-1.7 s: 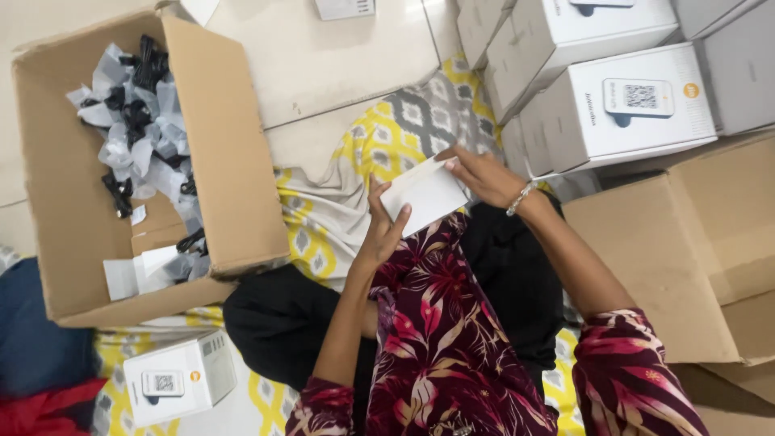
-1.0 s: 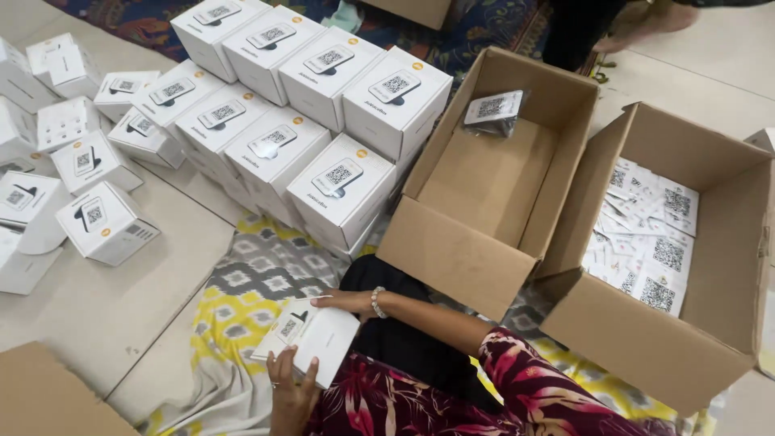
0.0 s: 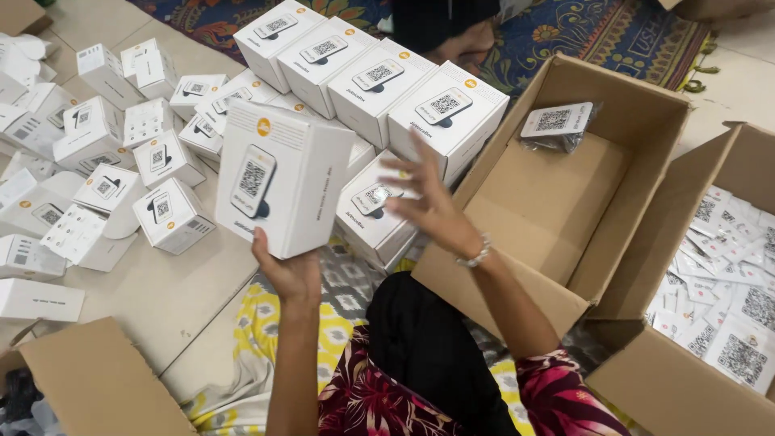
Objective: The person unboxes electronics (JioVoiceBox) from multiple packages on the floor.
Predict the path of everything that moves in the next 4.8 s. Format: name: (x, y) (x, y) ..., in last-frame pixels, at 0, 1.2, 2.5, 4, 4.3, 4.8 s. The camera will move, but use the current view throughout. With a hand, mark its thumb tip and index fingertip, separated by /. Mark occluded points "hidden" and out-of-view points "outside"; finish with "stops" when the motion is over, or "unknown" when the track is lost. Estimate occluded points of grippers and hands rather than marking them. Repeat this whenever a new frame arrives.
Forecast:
white JioVoiceBox box: (282, 177) (218, 32) (249, 80) (249, 80) hidden hidden
plastic-wrapped QR speaker: (557, 125) (557, 125) (557, 125) (557, 125) (559, 210) (521, 231)
left hand: (255, 232)/(266, 203) (181, 59)/(192, 68) (377, 240)/(352, 214) (410, 308)/(418, 287) (372, 341)/(371, 313) (354, 337)/(355, 319)
right hand: (388, 203)/(415, 130) (343, 177)/(342, 157) (422, 188)/(423, 184) (549, 114)/(552, 106) (535, 192)/(559, 181) (539, 241)/(558, 220)

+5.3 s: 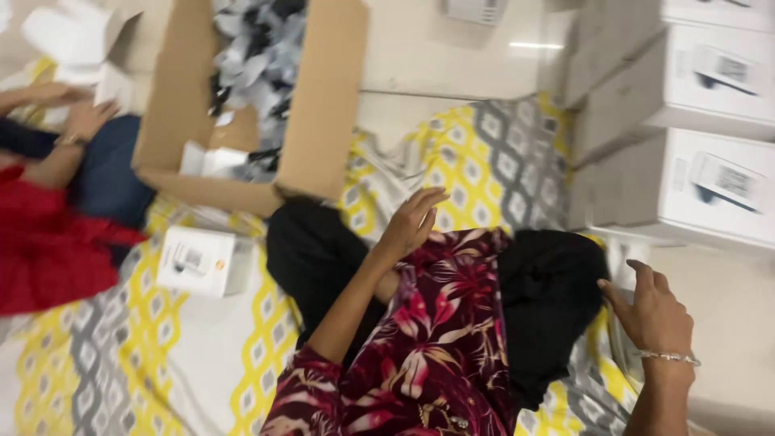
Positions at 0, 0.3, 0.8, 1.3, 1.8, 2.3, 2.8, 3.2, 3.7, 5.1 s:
white JioVoiceBox box: (203, 262) (203, 262) (244, 282) (326, 206) (435, 164) (435, 164) (432, 172) (425, 173) (418, 180) (436, 179)
plastic-wrapped QR speaker: hidden hidden hidden (645, 315) (645, 315) (645, 315) (645, 315) (645, 315) (645, 304) (480, 274)
left hand: (435, 210)/(446, 196) (209, 212)/(191, 199) (187, 287)/(195, 285) (295, 267)/(276, 233) (427, 186)/(413, 191) (410, 193)/(404, 189) (432, 210)/(436, 195) (454, 227)/(439, 207) (431, 187)/(437, 217) (463, 247)/(478, 222)
right hand: (596, 288)/(629, 267) (374, 267)/(369, 243) (236, 283)/(258, 258) (368, 184)/(368, 148) (441, 241)/(434, 195) (442, 219)/(442, 181) (487, 121)/(495, 132) (484, 153)/(486, 131) (634, 323)/(678, 309) (514, 268)/(509, 267)

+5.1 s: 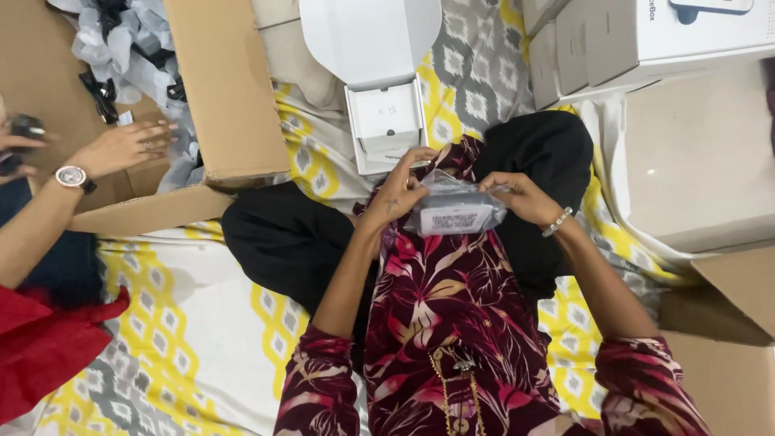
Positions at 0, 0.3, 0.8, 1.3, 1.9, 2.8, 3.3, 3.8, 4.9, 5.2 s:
plastic-wrapped QR speaker: (454, 211) (453, 203) (407, 168) (385, 130) (367, 142) (398, 112) stops
QR code card: hidden hidden hidden hidden hidden hidden (722, 372) outside (620, 175) (585, 134)
cardboard carton of wrapped speakers: hidden hidden hidden hidden hidden hidden hidden outside outside (670, 197)
left hand: (428, 189)/(436, 156) (408, 190)/(419, 161) (383, 158)/(362, 135) (369, 126)/(358, 113) (370, 148)/(368, 124) (718, 355)/(753, 360) (710, 353)/(745, 357) (753, 348)/(766, 329) (592, 179)/(593, 181) (548, 150)/(549, 145)
right hand: (488, 192)/(482, 192) (479, 210)/(469, 190) (431, 146)/(448, 169) (400, 119)/(406, 110) (415, 167)/(433, 133) (712, 343)/(772, 389) (709, 348)/(764, 362) outside (669, 204)/(696, 221) (652, 165)/(679, 154)

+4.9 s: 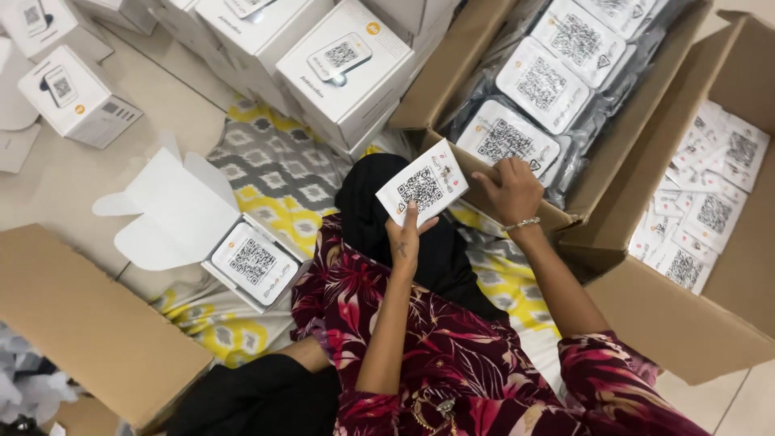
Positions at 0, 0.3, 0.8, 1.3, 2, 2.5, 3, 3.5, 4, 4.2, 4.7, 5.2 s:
white JioVoiceBox box: (254, 260) (254, 260) (254, 260) (254, 260) (266, 255) (256, 256) (258, 250) (262, 246) (249, 250) (242, 254) (243, 258) (253, 261)
QR code card: (421, 187) (357, 193) (250, 284) (235, 267) (236, 271) (221, 280) (220, 276) (215, 286) (219, 296) (219, 296) hidden hidden
cardboard carton of wrapped speakers: (557, 97) (470, 175) stops
left hand: (411, 200)/(419, 195) (352, 215)/(358, 205) (225, 288)/(212, 286) (230, 247)/(204, 239) (260, 264)/(237, 253) (244, 264)/(189, 277) (240, 261)/(208, 261) (231, 264)/(214, 261) (242, 271)/(229, 279) (233, 289)/(222, 307) (268, 253)/(237, 242) (289, 293)/(262, 289)
right hand: (473, 176)/(498, 174) (417, 177)/(426, 158) (302, 292)/(293, 276) (280, 265)/(315, 261) (220, 191)/(218, 174) (245, 234)/(247, 227) (255, 238)/(257, 232) (263, 235)/(273, 233) (254, 268)/(216, 204) (237, 262)/(199, 243) (242, 266)/(208, 246) (250, 265)/(226, 251)

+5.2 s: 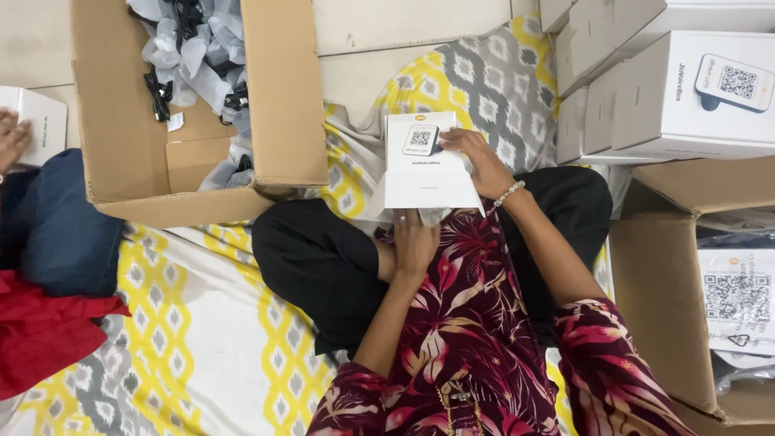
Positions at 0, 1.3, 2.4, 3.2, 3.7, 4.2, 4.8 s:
white JioVoiceBox box: (424, 166) (419, 171) (424, 175) (597, 17) outside outside hidden
left hand: (430, 218)/(414, 194) (389, 177)/(388, 168) (403, 212)/(415, 168) (445, 165)/(422, 127) (469, 232)/(469, 197) (470, 235)/(473, 200) (256, 262)/(239, 248)
right hand: (444, 174)/(442, 145) (439, 189)/(458, 152) (456, 206)/(446, 171) (618, 68)/(581, 59) outside outside (303, 224)/(299, 203)

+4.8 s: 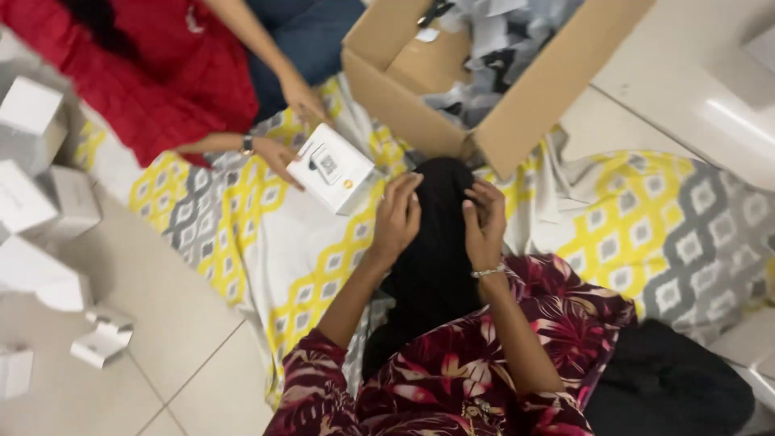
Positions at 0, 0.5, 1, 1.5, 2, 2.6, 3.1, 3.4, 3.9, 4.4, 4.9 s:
white JioVoiceBox box: (331, 167) (337, 156) (348, 183) (368, 171) (624, 223) (686, 237) (657, 242) (642, 262) (624, 246) (661, 308) (654, 296)
left hand: (414, 196)/(417, 177) (321, 143)/(304, 132) (317, 175)/(327, 179) (325, 182)/(333, 164) (578, 245)/(547, 230) (622, 273)/(636, 262) (610, 294)/(600, 247) (604, 301)/(598, 252) (593, 302)/(604, 265) (622, 324)/(629, 322) (631, 405)/(645, 410)
right hand: (467, 202)/(479, 186) (372, 183)/(382, 184) (370, 183)/(380, 168) (410, 194)/(424, 158) (698, 224)/(697, 213) (656, 282)/(696, 271) outside (587, 279)/(593, 281) (673, 228)/(696, 212) outside outside

